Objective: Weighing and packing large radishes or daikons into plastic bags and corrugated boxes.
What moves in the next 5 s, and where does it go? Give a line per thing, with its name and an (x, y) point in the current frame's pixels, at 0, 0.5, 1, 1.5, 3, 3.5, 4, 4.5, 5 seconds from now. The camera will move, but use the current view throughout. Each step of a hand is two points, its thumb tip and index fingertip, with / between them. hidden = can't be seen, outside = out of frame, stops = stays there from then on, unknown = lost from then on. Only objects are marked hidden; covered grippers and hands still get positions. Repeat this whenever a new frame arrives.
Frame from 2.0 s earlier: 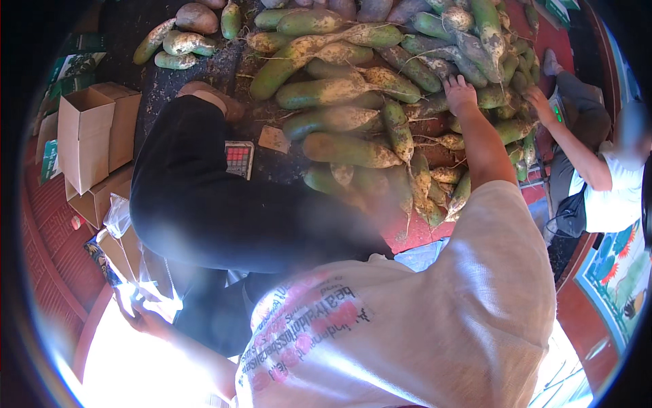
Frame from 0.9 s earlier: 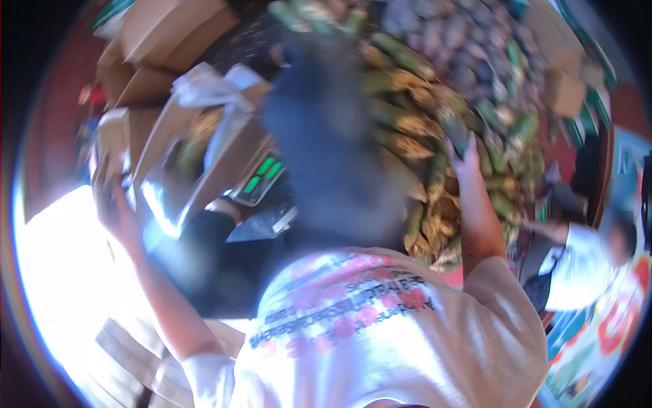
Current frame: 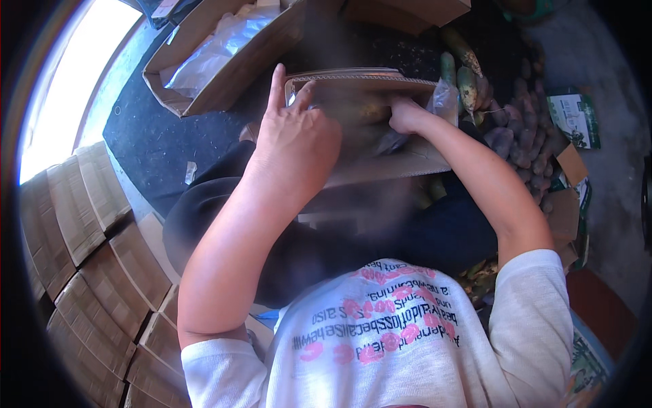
open corrugated cardboard box: (367, 128) (369, 137) (391, 140) (423, 152) (365, 126) (363, 130) (360, 128) (357, 131) (372, 142)
clear plastic liner bag: (372, 128) (370, 132) (371, 133) (370, 125) (359, 139) (358, 137) (356, 135) (349, 137) (361, 128)
long thick green radish: (362, 110) (348, 116) (574, 147) (514, 205) hidden hidden hidden hidden hidden
left hand: (318, 146)/(316, 139) (308, 139)/(299, 127) (311, 134)/(304, 125) (363, 123)/(364, 113) (340, 204)/(336, 193) (346, 209)/(342, 204) (341, 208)/(338, 204) (336, 212)/(339, 205) (337, 195)/(339, 189)
right hand: (396, 119)/(393, 112) (385, 122)/(380, 111) (620, 221)/(629, 206) (535, 215)/(538, 219) (408, 142)/(394, 103) (405, 133)/(387, 120) (415, 145)/(389, 123) (403, 122)/(413, 108) (379, 116)/(404, 106)

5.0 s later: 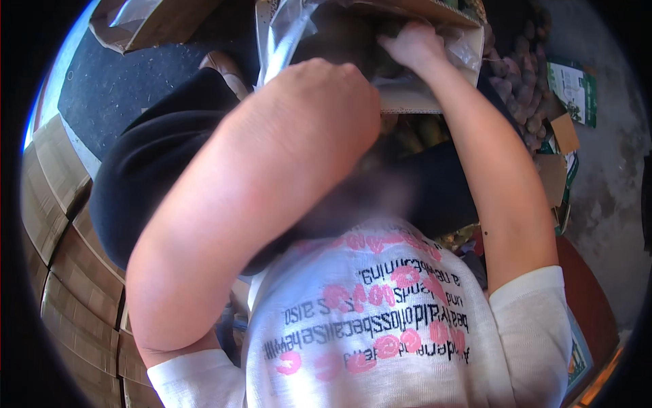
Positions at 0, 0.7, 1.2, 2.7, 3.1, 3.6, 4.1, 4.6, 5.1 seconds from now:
open corrugated cardboard box: (372, 51) (379, 42) (408, 38) (409, 64) (409, 64) (409, 64) (409, 64) (409, 64) (371, 40)
clear plastic liner bag: (346, 41) (350, 43) (371, 34) hidden hidden (403, 49) (403, 49) (403, 49) (355, 46)
small green radish: (387, 49) (392, 39) hidden hidden hidden hidden hidden (511, 84) hidden
stout green radish: hidden hidden hidden (446, 223) (446, 226) (493, 213) (515, 185) (567, 61) (319, 34)
left hand: (318, 128)/(321, 118) (302, 112)/(308, 104) (285, 72)/(296, 49) (275, 149)/(276, 122) (562, 164)/(565, 138) (515, 236)/(524, 205) (555, 191)/(544, 179) unknown
right hand: (365, 34)/(396, 27) (383, 30)/(405, 40) (602, 160)/(601, 153) (421, 218)/(423, 212) (458, 234)/(466, 228) (517, 231)/(526, 214) (510, 210)/(530, 195) (603, 141)/(624, 104) (344, 60)/(334, 14)

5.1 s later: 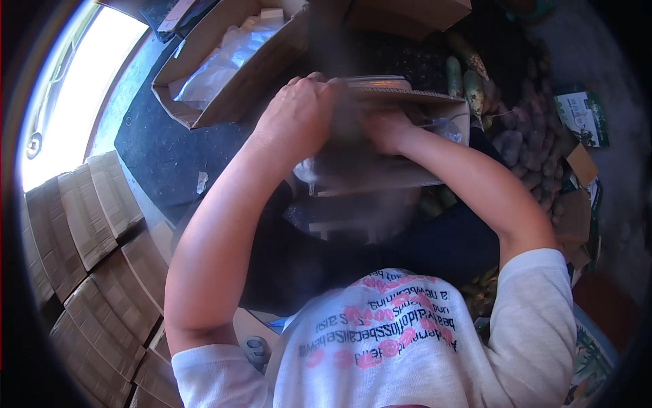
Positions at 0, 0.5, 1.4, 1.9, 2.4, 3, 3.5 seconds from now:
open corrugated cardboard box: (382, 138) (383, 140) (405, 143) hidden hidden hidden (325, 121)
clear plastic liner bag: (372, 143) (363, 144) (401, 146) stops
stout green radish: (351, 124) (356, 140) (454, 261) (478, 297) stops
plump green radish with pale root: hidden hidden hidden hidden (414, 282) (432, 286) (427, 285)
left hand: (312, 110)/(334, 82) (309, 113)/(333, 76) (300, 143)/(310, 101) unknown
right hand: (369, 150)/(359, 112) (371, 162)/(363, 128) (579, 191)/(588, 171) (479, 300)/(484, 294) (414, 286)/(421, 293) (434, 295)/(446, 294) (389, 312)/(402, 312)

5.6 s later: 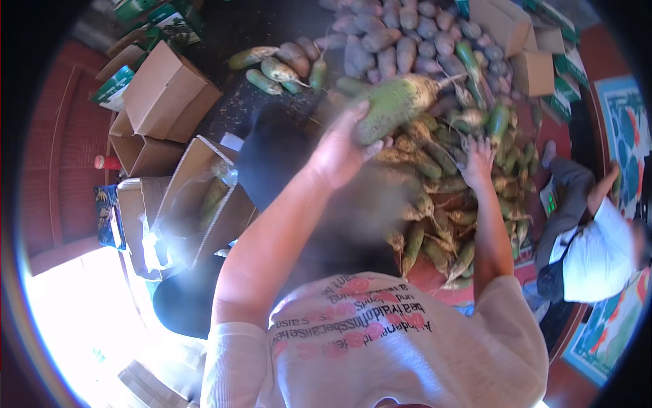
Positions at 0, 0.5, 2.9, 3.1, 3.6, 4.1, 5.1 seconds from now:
plump green radish with pale root: (395, 106) (305, 24) (183, 255) (183, 255) (183, 255) (187, 220) (359, 17)
left hand: (363, 102)/(374, 105) (176, 55)/(243, 44) (119, 256)/(113, 247) (121, 276)/(115, 265) (128, 264)/(124, 257) (165, 244)/(152, 224) (118, 242)/(110, 237)
right hand: (450, 151)/(462, 129) (288, 62)/(241, 9) (194, 148)/(184, 127) (197, 137)/(190, 115) (200, 129)/(191, 108) (208, 216)/(199, 197) (406, 47)/(413, 24)

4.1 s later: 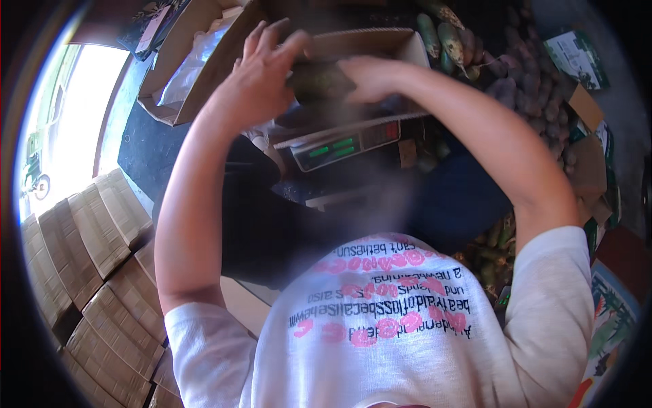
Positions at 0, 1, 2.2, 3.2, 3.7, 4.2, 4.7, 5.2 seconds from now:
plump green radish with pale root: (324, 82) (601, 154) (458, 254) (466, 221) (466, 221) hidden hidden hidden
muddy green radish with long root: hidden hidden hidden (443, 248) (451, 273) (528, 239) (513, 225) (522, 217)
left hand: (279, 81)/(300, 42) (219, 11)/outside (404, 21)/(393, 2) (433, 44)/(415, 3) (566, 150)/(565, 124) (548, 232)/(537, 209) (527, 197)/(515, 194) (537, 200)/(523, 191)
right hand: (344, 100)/(343, 72) (596, 188)/(601, 176) (452, 263)/(457, 261) (438, 256)/(451, 257) (456, 282)/(446, 279) (534, 238)/(515, 227) (514, 236)/(514, 210) (531, 217)/(521, 203)

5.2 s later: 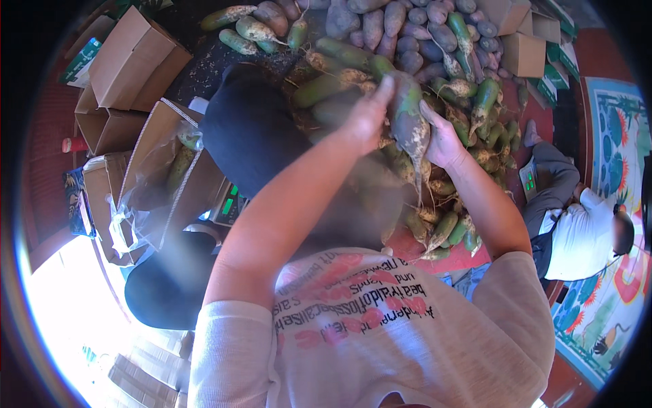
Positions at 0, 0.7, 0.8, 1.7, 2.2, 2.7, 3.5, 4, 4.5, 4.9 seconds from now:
clear plastic liner bag: (153, 194) (153, 194) (153, 194) (153, 194) (142, 214) (145, 208) (142, 208) (142, 208) (151, 187) (171, 175)
muddy green radish with long root: (407, 114) (391, 71) (394, 65) (117, 47) (165, 179) (176, 174) (159, 180) (159, 180) (159, 180) hidden
left hand: (399, 84)/(393, 87) (373, 75)/(368, 63) (370, 71)/(364, 61) (98, 145)/(87, 130) (116, 196)/(116, 188) (119, 194)/(120, 189) (88, 235)/(84, 228) (134, 312)/(130, 307) (147, 212)/(146, 195) (184, 165)/(183, 152)
right hand: (423, 103)/(403, 99) (403, 66)/(397, 58) (411, 55)/(398, 51) (138, 54)/(120, 25) (174, 181)/(150, 171) (173, 177)/(162, 161) (186, 21)/(188, 6) outside (188, 136)/(185, 143) (181, 128)/(175, 137)

